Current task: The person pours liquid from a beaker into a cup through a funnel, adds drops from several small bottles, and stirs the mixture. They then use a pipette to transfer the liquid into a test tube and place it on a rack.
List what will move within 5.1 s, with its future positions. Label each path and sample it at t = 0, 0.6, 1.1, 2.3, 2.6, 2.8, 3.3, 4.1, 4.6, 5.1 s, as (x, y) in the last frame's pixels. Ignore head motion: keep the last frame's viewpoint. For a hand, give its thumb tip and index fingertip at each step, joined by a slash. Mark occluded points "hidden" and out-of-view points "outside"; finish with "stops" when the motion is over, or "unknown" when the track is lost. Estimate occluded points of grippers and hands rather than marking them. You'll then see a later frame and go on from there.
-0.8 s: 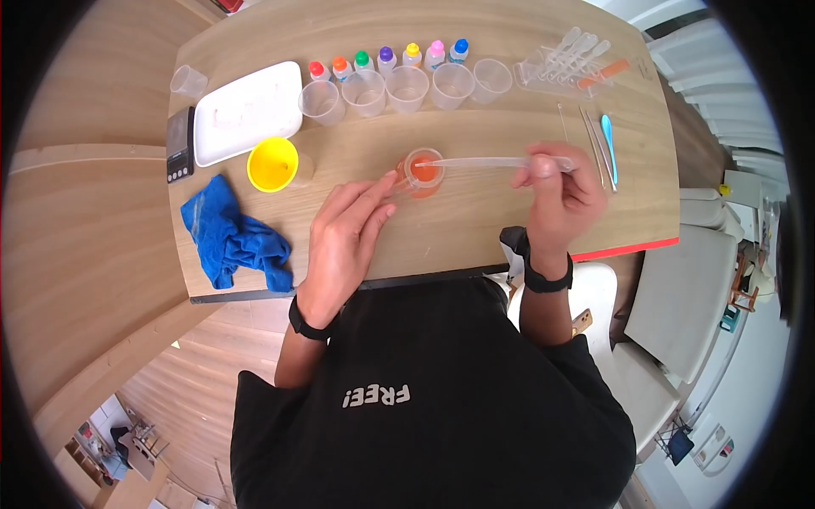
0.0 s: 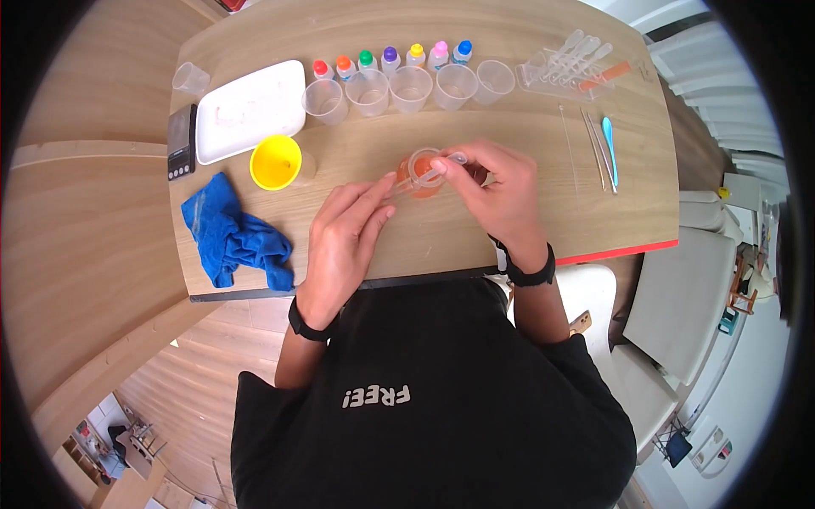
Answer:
clear plastic pipette: (441, 168) (493, 156) (488, 172) (444, 167) (459, 161) (492, 156) (495, 172) (438, 171) (439, 169) (456, 163)
right hand: (434, 162)/(443, 158) (516, 148)/(512, 144) (528, 156)/(524, 154) (437, 162)/(444, 157) (464, 153)/(465, 149) (523, 148)/(517, 142) (533, 159)/(527, 151) (433, 169)/(441, 158) (434, 164)/(442, 157) (457, 158)/(460, 153)

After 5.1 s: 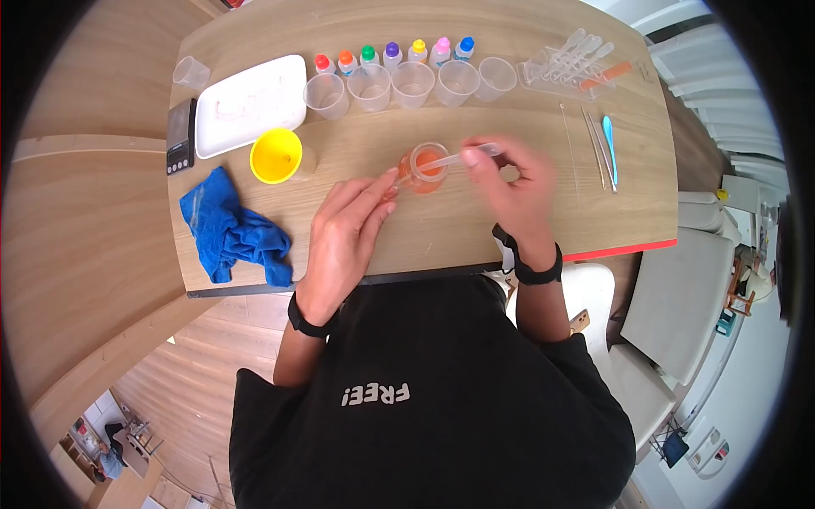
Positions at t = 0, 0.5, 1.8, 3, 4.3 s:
clear plastic pipette: (458, 158) (506, 165) (449, 160) (495, 166) (440, 156)
clear test tube: (391, 190) (397, 190) (387, 194) (397, 191) (445, 231)
left hand: (389, 207)/(395, 172) (395, 206)/(402, 169) (384, 208)/(390, 173) (395, 207)/(400, 169) (434, 244)/(443, 192)
right hand: (460, 152)/(463, 147) (556, 150)/(540, 147) (446, 152)/(450, 151) (540, 148)/(527, 147) (448, 249)/(452, 219)

